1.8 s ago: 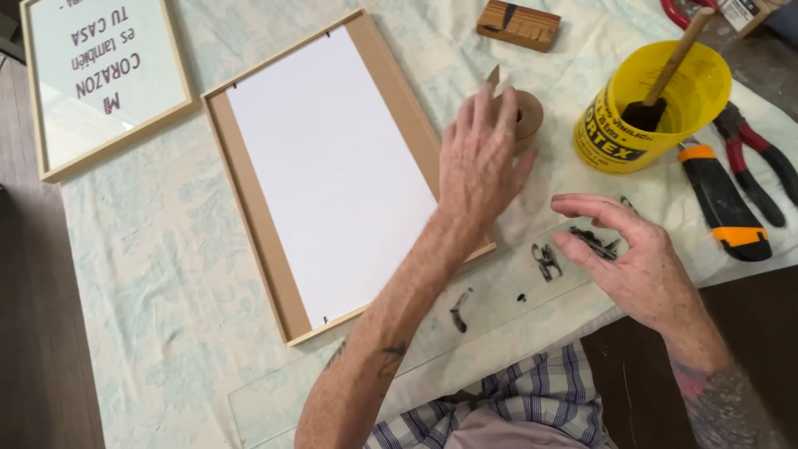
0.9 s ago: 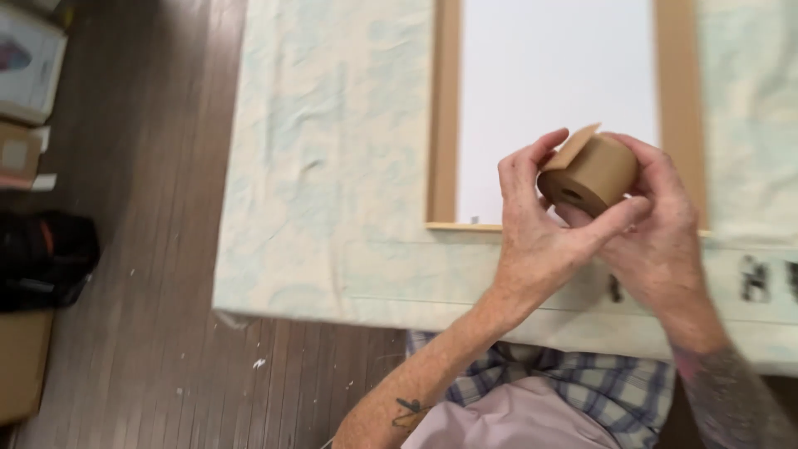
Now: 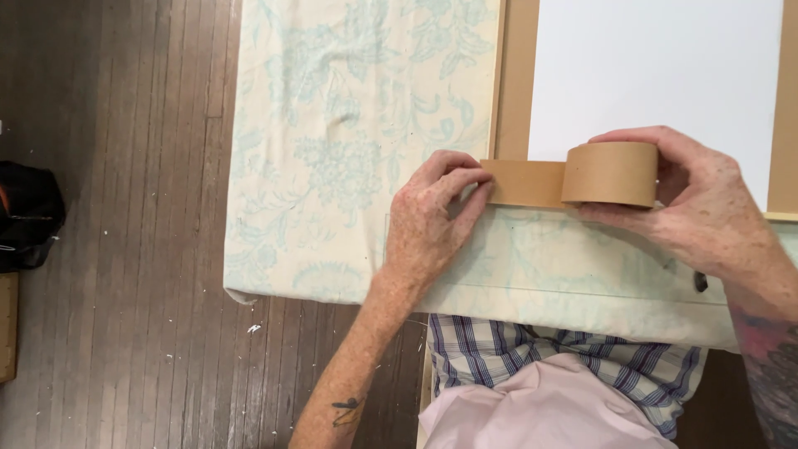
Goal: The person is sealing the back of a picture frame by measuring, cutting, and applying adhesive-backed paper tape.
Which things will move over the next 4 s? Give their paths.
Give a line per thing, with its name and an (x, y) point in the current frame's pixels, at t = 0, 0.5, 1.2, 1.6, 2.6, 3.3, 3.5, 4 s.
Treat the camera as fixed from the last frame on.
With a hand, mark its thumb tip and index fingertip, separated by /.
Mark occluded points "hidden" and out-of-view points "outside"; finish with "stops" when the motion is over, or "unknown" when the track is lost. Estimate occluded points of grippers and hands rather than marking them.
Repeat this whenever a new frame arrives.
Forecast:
roll of brown paper tape: (610, 173) (621, 170) (624, 170) (625, 169) outside outside outside outside
left hand: (490, 185)/(487, 179) (491, 191)/(481, 183) (491, 187)/(482, 179) (492, 189)/(489, 181) (502, 203)/(506, 194) stops
right hand: (585, 219)/(597, 149) (593, 214)/(608, 144) (596, 215)/(614, 142) (596, 214)/(614, 143) outside outside outside outside

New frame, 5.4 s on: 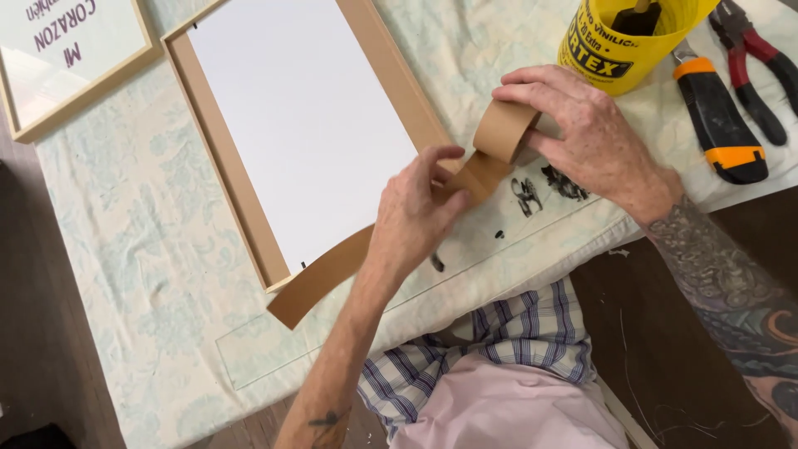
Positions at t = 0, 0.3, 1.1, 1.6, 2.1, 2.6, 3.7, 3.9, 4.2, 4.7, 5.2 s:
roll of brown paper tape: (505, 128) (501, 134) (496, 115) stops
strip of brown paper tape: (343, 259) (535, 285) (514, 257) (504, 253) (505, 261) (498, 267) (518, 280) (511, 276) (505, 273) (511, 256) (512, 260)
black and orange utility knife: (716, 112) (716, 112) (716, 112) (716, 112) (716, 112) (716, 112) (716, 112) (716, 112) (716, 112) (749, 169) (631, 178)
left hand: (462, 196)/(461, 159) (525, 263)/(510, 203) (508, 167)/(501, 150) (492, 143)/(499, 147) (503, 153)/(505, 158) (496, 164)/(499, 166) (517, 181)/(519, 185) (489, 183)/(501, 173) (499, 190)/(490, 148) (478, 168)/(481, 153) (476, 166)/(486, 152)
right hand: (521, 128)/(498, 90) (520, 124)/(495, 89) (519, 159)/(513, 139) (512, 140)/(514, 132) (520, 149)/(513, 141) (531, 164)/(527, 144) (537, 175)/(536, 174) (654, 129)/(659, 128) (681, 118)/(720, 86) (724, 183)/(722, 135) (655, 171)/(637, 145)

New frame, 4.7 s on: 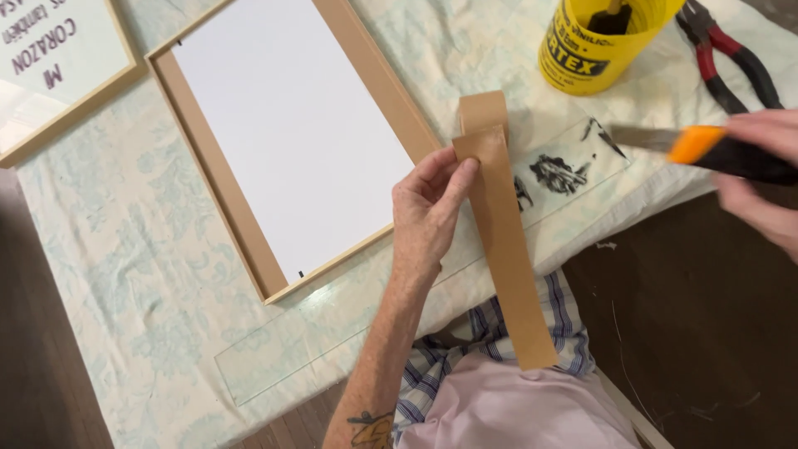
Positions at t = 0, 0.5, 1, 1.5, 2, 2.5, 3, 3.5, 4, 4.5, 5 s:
strip of brown paper tape: (509, 252) (510, 255) (509, 256) (510, 255) (499, 257) (498, 257) (486, 265) (491, 216) (502, 177) (509, 187) (418, 234)
black and orange utility knife: (729, 152) (621, 165) (590, 149) (571, 122) (579, 121) (575, 124) (582, 121) (692, 131) (686, 137) (693, 119) (693, 119)
left hand: (472, 167)/(473, 153) (470, 166)/(479, 152) (492, 179)/(490, 157) (501, 176)/(502, 151) (502, 178)/(505, 161) (507, 182)/(513, 166) (512, 180)/(513, 180) (477, 124)/(487, 115) (458, 68)/(463, 46) (465, 83)/(439, 118) (336, 183)/(357, 191)
right hand: (705, 171)/(700, 126) (641, 163)/(622, 139) (610, 148)/(590, 124) (594, 113)/(573, 90) (609, 119)/(582, 82) (608, 122)/(580, 88) (603, 124)/(578, 88) (691, 150)/(689, 99) (680, 150)/(681, 114) (586, 135)/(580, 95) (482, 104)/(459, 80)

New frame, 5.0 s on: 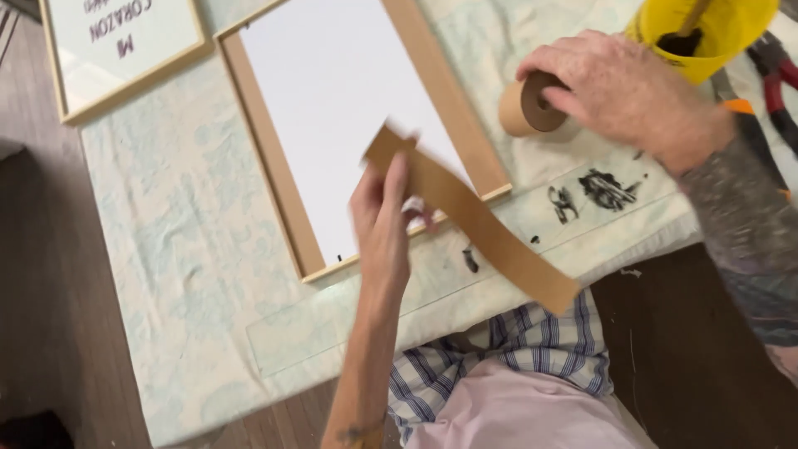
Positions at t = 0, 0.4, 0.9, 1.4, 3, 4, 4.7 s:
strip of brown paper tape: (471, 222) (435, 270) (425, 278) stops
foam brush with wooden handle: (688, 26) (688, 26) (706, 16) (687, 50) (597, 165) (414, 277) (480, 258)
left hand: (404, 162)/(419, 174) (358, 312)/(321, 293) (698, 182)/(588, 46) (706, 100)/outside (391, 284)/(385, 271) (340, 318)/(336, 308) (353, 316)/(344, 304)
right hand: (546, 105)/(526, 80) (601, 84)/(560, 86) outside (698, 14)/(714, 12) (571, 184)/(553, 181) (390, 289)/(385, 282) (461, 268)/(457, 260)

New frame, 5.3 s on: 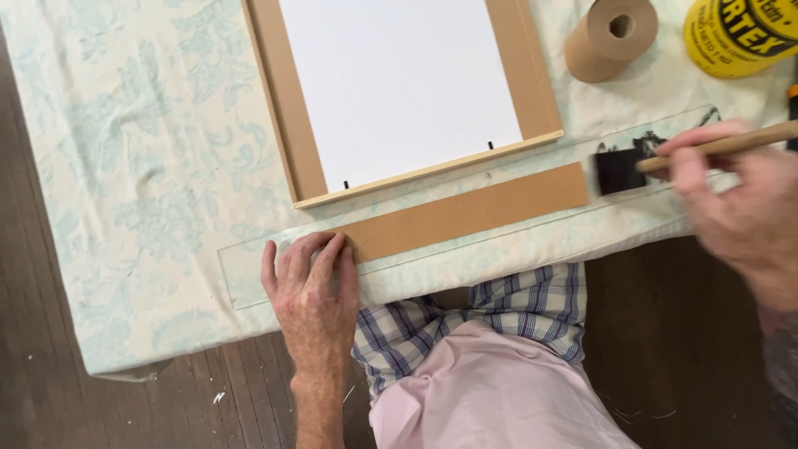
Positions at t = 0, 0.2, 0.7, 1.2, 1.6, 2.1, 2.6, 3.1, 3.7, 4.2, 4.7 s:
foam brush with wooden handle: (680, 157) (594, 183) (548, 202) (690, 161) (379, 231) (252, 269) (342, 237) (462, 157) (636, 156) hidden hidden
left hand: (347, 249)/(342, 238) (345, 247)/(338, 238) (345, 249)/(334, 237) (355, 256)/(352, 249) (535, 273)/(479, 237) (533, 264)/(486, 279) (524, 275)/(457, 229) (521, 278)/(468, 240) (523, 269)/(480, 239) (504, 247)/(477, 224) (483, 238)/(463, 238)
right hand: (687, 144)/(676, 148) (596, 181)/(585, 182) (545, 208)/(535, 203) (723, 146)/(708, 146) (390, 250)/(388, 220) (258, 285)/(278, 256) (349, 244)/(341, 224) (441, 180)/(430, 173) (630, 143)/(617, 145) unknown

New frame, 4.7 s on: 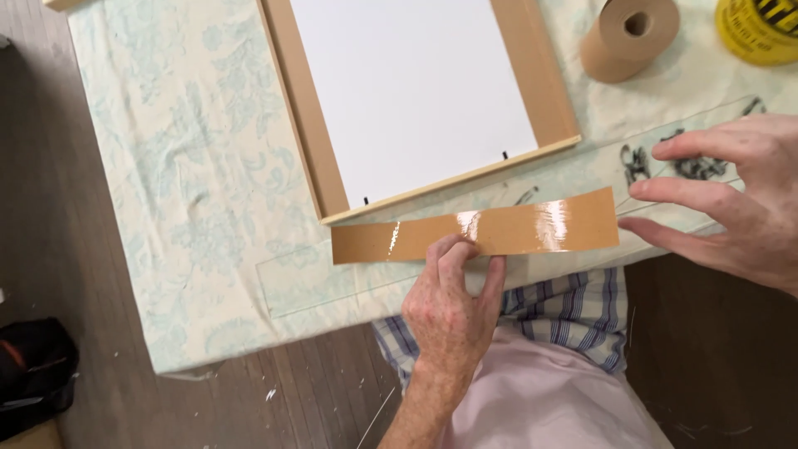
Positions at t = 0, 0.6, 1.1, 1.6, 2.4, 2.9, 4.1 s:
strip of brown paper tape: (476, 232) (432, 254) (450, 244) (462, 237) (418, 171) (423, 171) (435, 166)
left hand: (493, 248)/(471, 250) (496, 263)/(462, 264) (344, 286)/(340, 246) (334, 256)/(342, 238) (308, 213)/(288, 170) stops
right hand: (623, 217)/(637, 183) (608, 229)/(593, 223) unknown

